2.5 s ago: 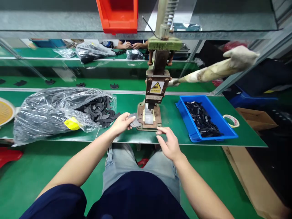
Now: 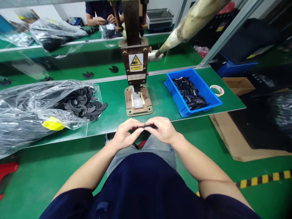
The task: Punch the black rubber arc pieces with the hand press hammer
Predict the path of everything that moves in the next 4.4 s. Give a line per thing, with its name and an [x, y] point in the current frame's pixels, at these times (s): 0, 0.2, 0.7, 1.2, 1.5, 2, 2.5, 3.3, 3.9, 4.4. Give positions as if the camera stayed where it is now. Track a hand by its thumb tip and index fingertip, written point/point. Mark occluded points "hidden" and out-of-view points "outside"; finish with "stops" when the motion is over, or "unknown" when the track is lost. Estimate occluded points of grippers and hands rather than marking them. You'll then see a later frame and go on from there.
cloth-wrapped press lever: [189, 29] [189, 29] [189, 29] [164, 79] stops
thin black strip: [147, 127] [143, 125] [132, 99] hidden hidden hidden hidden hidden hidden hidden
black rubber arc piece: hidden hidden hidden hidden hidden hidden [98, 93] [132, 99] [133, 97] [104, 104]
left hand: [142, 130]/[144, 126] [142, 127]/[141, 126] [132, 97]/[130, 98] [135, 98]/[137, 98] [120, 100]/[121, 97] [103, 104]/[95, 102] [99, 95]/[98, 98] [135, 95]/[131, 97] [138, 96]/[135, 96] [106, 106]/[105, 102]
right hand: [146, 129]/[146, 125] [147, 128]/[142, 125] [218, 45]/[215, 11] [163, 103]/[166, 104] [160, 106]/[163, 110] [159, 106]/[164, 109] stops

